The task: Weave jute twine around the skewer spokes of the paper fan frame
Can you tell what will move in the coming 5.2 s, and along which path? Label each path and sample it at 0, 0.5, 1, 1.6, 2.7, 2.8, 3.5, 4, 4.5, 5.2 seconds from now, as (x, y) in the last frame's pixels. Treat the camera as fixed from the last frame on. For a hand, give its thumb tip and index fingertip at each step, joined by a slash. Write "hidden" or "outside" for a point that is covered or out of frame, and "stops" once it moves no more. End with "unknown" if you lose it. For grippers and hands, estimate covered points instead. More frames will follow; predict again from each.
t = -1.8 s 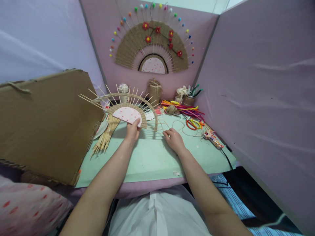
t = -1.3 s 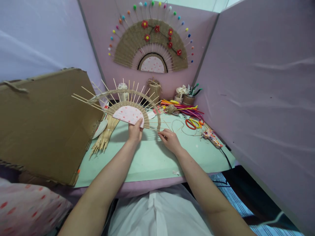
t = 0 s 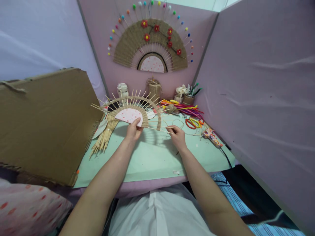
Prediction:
paper fan frame with skewer spokes: (130, 108) (129, 108) (128, 108) (131, 109) (136, 111) (135, 111) (138, 110) (149, 115) (155, 117) (162, 121)
jute twine strand: (175, 123) (176, 122) (176, 123) (176, 123) (177, 123) (177, 123) (177, 123) (180, 124) (181, 124) (185, 127)
left hand: (140, 118)/(138, 115) (140, 119)/(137, 116) (139, 118)/(136, 115) (140, 120)/(138, 116) (142, 122)/(142, 117) (142, 122)/(142, 117) (141, 122)/(142, 117) (150, 126)/(152, 121) (151, 127)/(153, 122) (152, 130)/(150, 131)
right hand: (167, 128)/(166, 129) (169, 127)/(171, 131) (167, 128)/(171, 133) (166, 130)/(169, 134) (168, 128)/(171, 132) (169, 127)/(172, 132) (171, 126)/(173, 130) (171, 127)/(171, 129) (171, 130)/(169, 124) (173, 126)/(172, 124)

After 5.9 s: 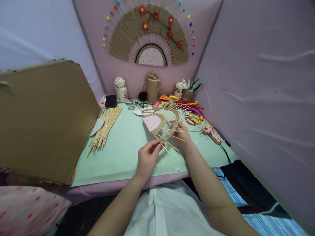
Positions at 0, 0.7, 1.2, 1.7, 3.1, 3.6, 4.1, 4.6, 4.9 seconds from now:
paper fan frame with skewer spokes: (160, 120) (159, 114) (138, 99) (134, 98) (143, 104) stops
jute twine strand: (186, 128) (187, 128) (180, 119) (162, 127) (181, 124) (180, 118) (167, 126) (169, 126) (178, 123)
left hand: (162, 145)/(161, 140) (160, 134)/(164, 121) (124, 104)/(124, 95) (118, 103)/(118, 95) (127, 112)/(129, 109) (130, 115)/(133, 111) (126, 112)/(127, 108) (124, 112)/(126, 107) (123, 114)/(125, 109)
right hand: (171, 124)/(170, 122) (165, 118)/(164, 116) (148, 97)/(147, 98) (148, 95)/(148, 98) (169, 90)/(167, 92) (172, 74)/(168, 78) (165, 92)/(163, 96) (165, 90)/(164, 95) (172, 84)/(170, 88)

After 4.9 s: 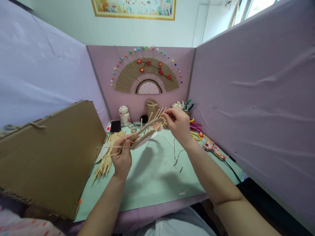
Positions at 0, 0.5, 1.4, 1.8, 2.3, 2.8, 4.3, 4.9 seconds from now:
paper fan frame with skewer spokes: (144, 131) (145, 132) (144, 127) (150, 136) (148, 145) (146, 147) (146, 147) (154, 145)
jute twine strand: (174, 144) (175, 138) (168, 141) (170, 152) (164, 158) (147, 136) (154, 132) (168, 156)
left hand: (128, 140)/(129, 136) (129, 142)/(130, 138) (115, 131)/(117, 128) (120, 137)/(123, 137) (130, 157)/(130, 161) (144, 137)/(142, 127) (146, 136)/(147, 132) (147, 134)/(144, 128)
right hand: (164, 113)/(164, 116) (165, 106)/(164, 108) (158, 111)/(155, 110) (153, 122)/(151, 123) (150, 134)/(149, 134) (148, 137)/(148, 138) (164, 131)/(159, 128) (165, 133)/(164, 131)

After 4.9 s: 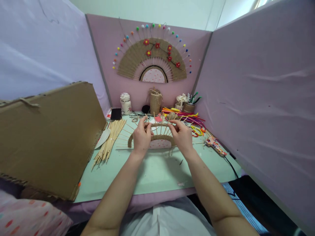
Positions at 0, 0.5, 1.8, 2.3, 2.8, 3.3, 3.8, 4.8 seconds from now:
paper fan frame with skewer spokes: (158, 135) (162, 136) (162, 136) (162, 136) (163, 135) (162, 135) (162, 133) (165, 133)
jute twine strand: (171, 147) (173, 148) (182, 135) (187, 147) (186, 151) (186, 149) (180, 126) (186, 117)
left hand: (150, 124)/(148, 117) (159, 127)/(157, 116) (162, 124)/(163, 117) (163, 123)/(160, 112) (165, 124)/(168, 117) (172, 129)/(174, 116) (172, 126)/(178, 110) (173, 124)/(177, 111)
right hand: (170, 124)/(169, 122) (170, 125)/(167, 124) (184, 114)/(179, 110) (184, 125)/(186, 125) (181, 127)/(178, 126) (180, 127)/(176, 126) (180, 127)/(176, 125) (187, 114)/(185, 115)

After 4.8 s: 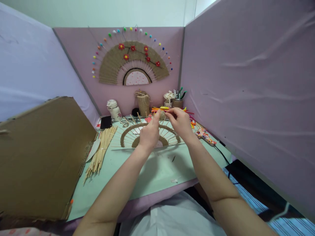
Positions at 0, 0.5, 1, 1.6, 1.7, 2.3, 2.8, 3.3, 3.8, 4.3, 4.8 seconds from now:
jute twine strand: (167, 116) (171, 126) (170, 129) (169, 128) (171, 128) (179, 132) (178, 143) (173, 148) (174, 147) (179, 140) (183, 134)
left hand: (157, 125)/(159, 111) (156, 125)/(157, 112) (160, 129)/(161, 118) (164, 127)/(166, 112) (164, 127)/(166, 112) (164, 127)/(166, 114) (162, 124)/(164, 113) (162, 125)/(161, 110) (171, 133)/(177, 121) (168, 133)/(175, 123) (170, 133)/(174, 131)
right hand: (167, 113)/(166, 114) (170, 127)/(169, 122) (168, 127)/(165, 126) (169, 128)/(166, 128) (171, 128)/(168, 128) (182, 118)/(180, 115) (179, 131)/(180, 132) (175, 132)/(173, 132) (176, 131)/(172, 132) (181, 133)/(179, 131) (186, 132)/(185, 131)

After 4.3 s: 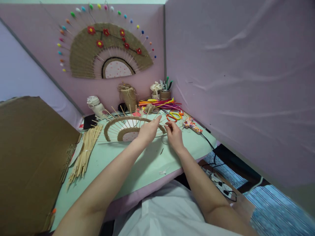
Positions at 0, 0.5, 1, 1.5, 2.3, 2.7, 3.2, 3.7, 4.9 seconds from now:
paper fan frame with skewer spokes: (132, 128) (133, 127) (133, 127) (132, 127) (128, 126) (127, 126) (126, 122) (127, 119) (100, 111)
jute twine strand: (165, 133) (169, 127) (170, 127) (168, 130) (167, 128) (166, 128) (165, 127) (165, 125) (159, 125)
left hand: (154, 127)/(160, 116) (155, 127)/(160, 124) (156, 127)/(160, 125) (158, 124)/(159, 125) (148, 122)/(148, 125) (147, 124)/(147, 126) (146, 115)/(147, 116) (139, 131)/(139, 126) (139, 128)/(135, 116)
right hand: (166, 126)/(165, 124) (171, 124)/(170, 123) (175, 123)/(174, 123) (169, 132)/(168, 134) (171, 128)/(171, 130) (170, 129)/(169, 130) (160, 134)/(160, 138) (159, 128)/(158, 132) (148, 130)/(147, 133)

